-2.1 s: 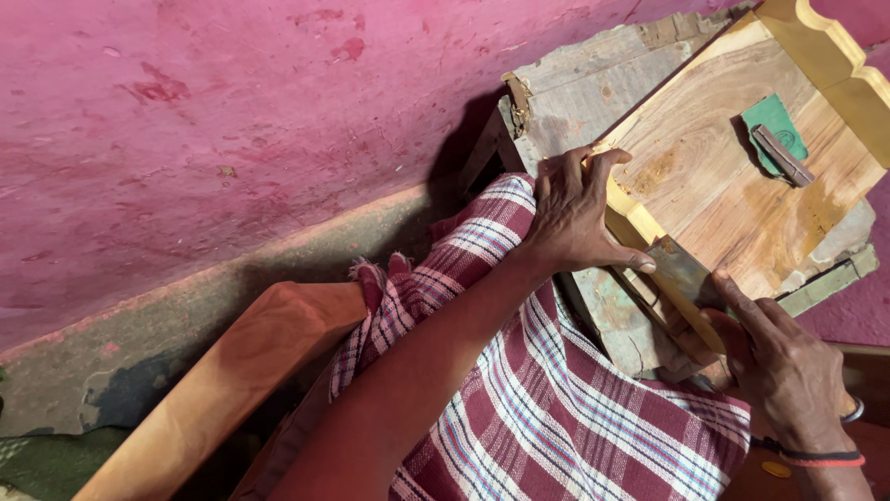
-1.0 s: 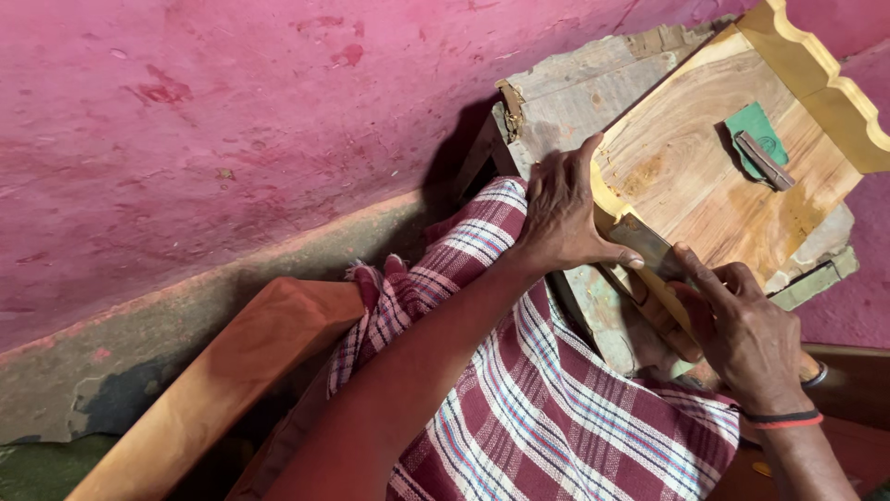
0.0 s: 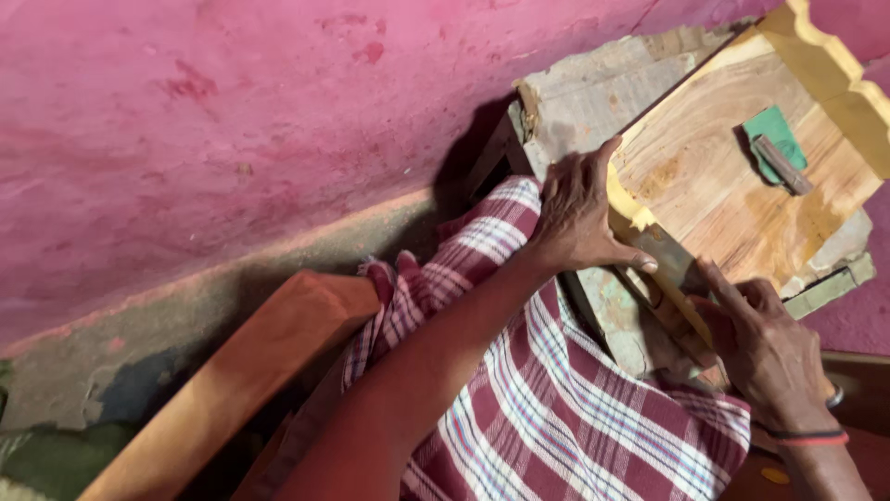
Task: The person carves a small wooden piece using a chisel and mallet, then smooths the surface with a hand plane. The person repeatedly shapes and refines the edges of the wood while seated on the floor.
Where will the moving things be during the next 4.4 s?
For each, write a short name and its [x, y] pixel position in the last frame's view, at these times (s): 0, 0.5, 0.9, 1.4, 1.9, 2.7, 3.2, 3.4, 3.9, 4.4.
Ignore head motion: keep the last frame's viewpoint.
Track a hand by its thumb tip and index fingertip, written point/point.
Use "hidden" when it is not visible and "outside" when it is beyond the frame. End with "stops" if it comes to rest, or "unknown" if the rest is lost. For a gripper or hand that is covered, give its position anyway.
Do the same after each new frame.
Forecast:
wide chisel with wooden handle: [683, 270] [680, 255] [696, 273] [690, 274] [692, 272] [689, 283] [677, 249] [685, 255] [682, 268] [682, 268]
right hand: [704, 321]/[702, 271] [693, 300]/[695, 248] [709, 321]/[720, 269] [700, 316]/[705, 268] [704, 321]/[710, 270] [700, 316]/[706, 269] [683, 289]/[694, 242] [694, 294]/[704, 247] [692, 308]/[700, 258] [692, 315]/[702, 264]

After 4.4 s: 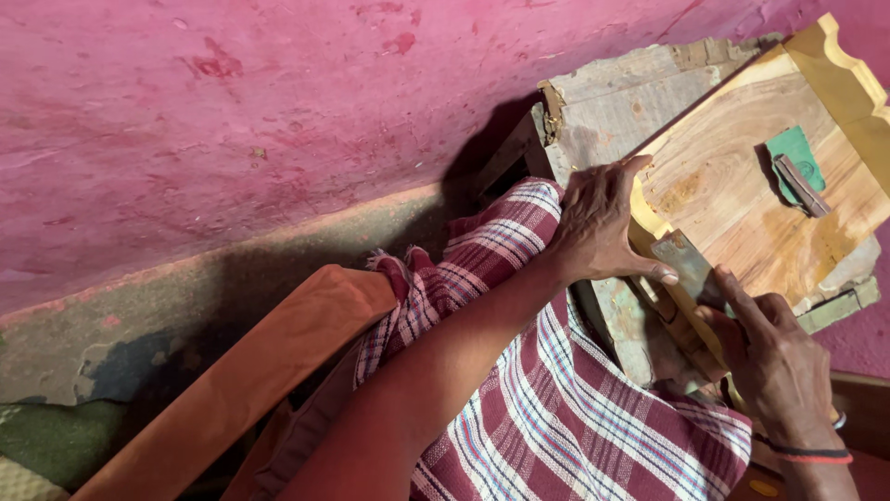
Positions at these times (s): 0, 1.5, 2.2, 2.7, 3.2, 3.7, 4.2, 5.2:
wide chisel with wooden handle: [699, 278] [695, 281] [691, 282] [691, 278] [833, 197] [764, 306] [745, 328] [759, 289]
wooden tray with scalloped sides: [761, 196] [759, 201] [762, 201] [767, 197] [759, 204] [761, 200] [770, 201] [786, 188]
left hand: [674, 282]/[646, 155] [670, 285]/[646, 158] [667, 282]/[645, 161] [665, 280]/[642, 157] [668, 254]/[630, 149] [668, 275]/[655, 168] [673, 273]/[659, 192] [687, 254]/[682, 181]
right hand: [707, 326]/[720, 275] [701, 326]/[713, 271] [696, 323]/[711, 272] [681, 323]/[710, 267] [827, 253]/[839, 240] [761, 338]/[783, 297] [741, 366]/[774, 318] [784, 299]/[745, 293]

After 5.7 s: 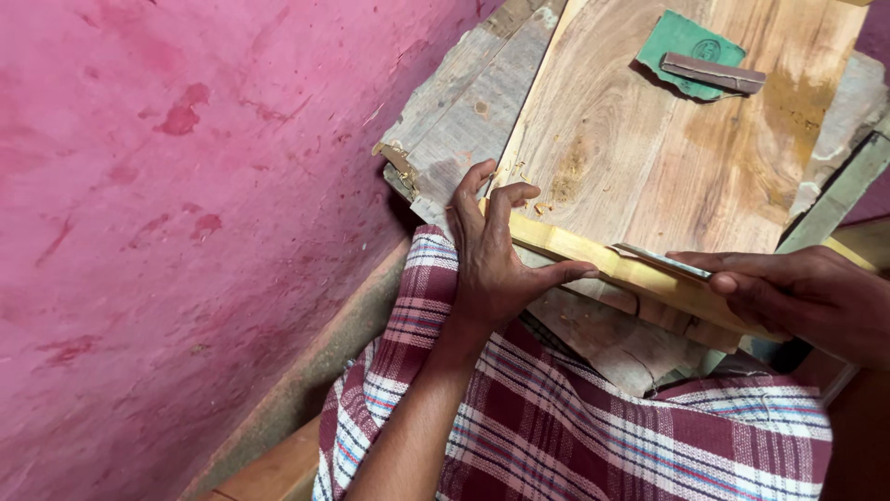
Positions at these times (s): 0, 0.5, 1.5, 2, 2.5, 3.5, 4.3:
wide chisel with wooden handle: [688, 271] [689, 266] [668, 258] [652, 254] [649, 251] [663, 265] [650, 256]
wooden tray with scalloped sides: [673, 136] [658, 142] [647, 148] [639, 148] [643, 148] [633, 147] [630, 152]
left hand: [595, 273]/[529, 191] [590, 274]/[526, 196] [591, 276]/[513, 195] [589, 276]/[506, 192] [591, 277]/[508, 191] [591, 277]/[502, 192] [592, 285]/[504, 196]
right hand: [715, 288]/[691, 270] [714, 279]/[688, 264] [689, 276]/[669, 256] [666, 272]/[648, 248] [670, 274]/[654, 248] [674, 282]/[661, 245] [671, 275]/[660, 243]

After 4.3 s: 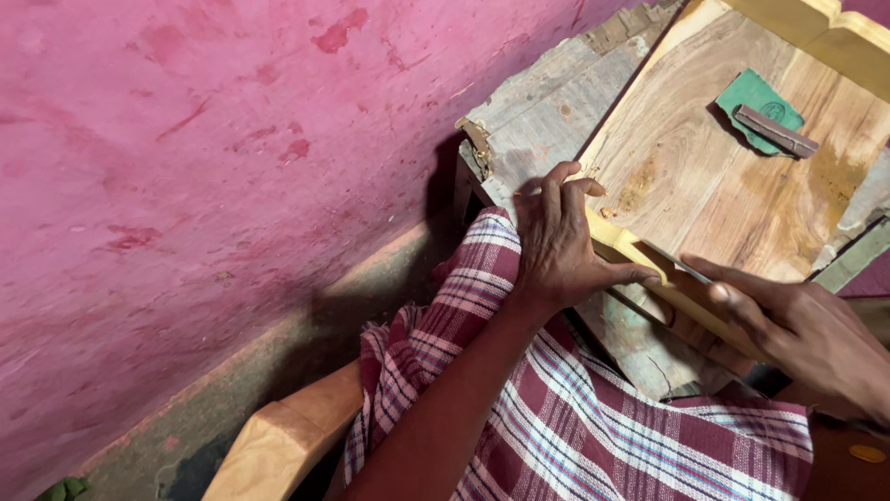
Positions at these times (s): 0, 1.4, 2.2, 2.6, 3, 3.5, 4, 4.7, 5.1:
wide chisel with wooden handle: [694, 278] [719, 298] outside [841, 317] [712, 329] [711, 318] [710, 314] [689, 310] [687, 312]
wooden tray with scalloped sides: [731, 171] [741, 180] [743, 180] [746, 189] [738, 188] [746, 188] [742, 187] [732, 186] [724, 181]
left hand: [653, 284]/[596, 185] [654, 291]/[599, 188] [653, 282]/[603, 184] [651, 284]/[603, 189] [650, 293]/[601, 191] [651, 295]/[601, 191] [640, 288]/[596, 195] [635, 280]/[593, 190] [632, 275]/[587, 193]
right hand: [715, 297]/[702, 271] [744, 338]/[736, 293] [875, 324]/[836, 345] [830, 377]/[827, 318] [741, 399]/[749, 342] [732, 385]/[730, 327] [746, 394]/[737, 335] [719, 385]/[712, 328] [717, 381]/[711, 324]

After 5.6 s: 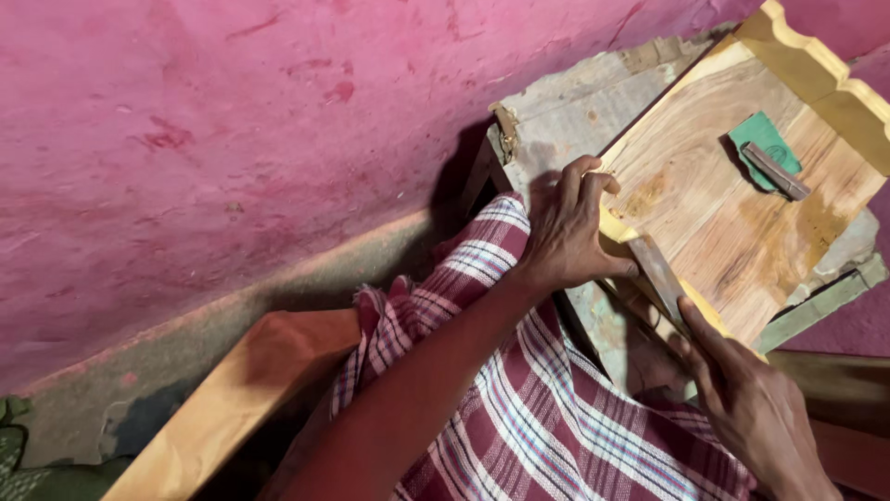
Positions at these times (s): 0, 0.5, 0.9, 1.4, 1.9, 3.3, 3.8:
wide chisel with wooden handle: [673, 296] [667, 288] [668, 286] [672, 292] [670, 297] [659, 277] [674, 293]
right hand: [681, 354]/[686, 303] [686, 351]/[691, 302] [684, 347]/[687, 298] [689, 356]/[692, 304] [686, 354]/[690, 304] [684, 336]/[687, 289] [699, 335]/[695, 289]

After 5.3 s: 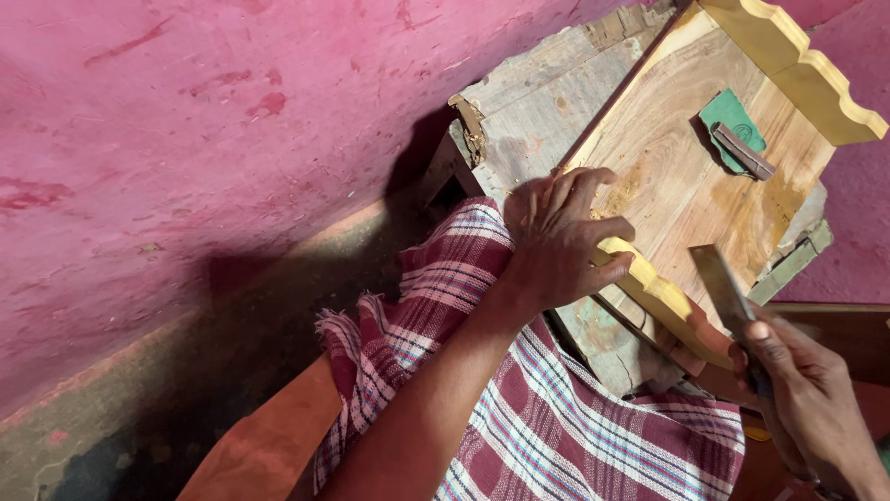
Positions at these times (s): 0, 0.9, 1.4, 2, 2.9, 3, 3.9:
wide chisel with wooden handle: [737, 317] [716, 317] [718, 317] [709, 308] [704, 305] [708, 309] [698, 296]
wooden tray with scalloped sides: [709, 174] [722, 186] [719, 186] [721, 189] [717, 190] [718, 189] [731, 183]
left hand: [631, 263]/[629, 236] [639, 295]/[614, 198] stops
right hand: [758, 330]/[732, 321] [726, 337]/[725, 322] [735, 340]/[729, 323] [724, 332]/[717, 306] [721, 332]/[714, 302] [723, 333]/[720, 305] [715, 323]/[705, 292]

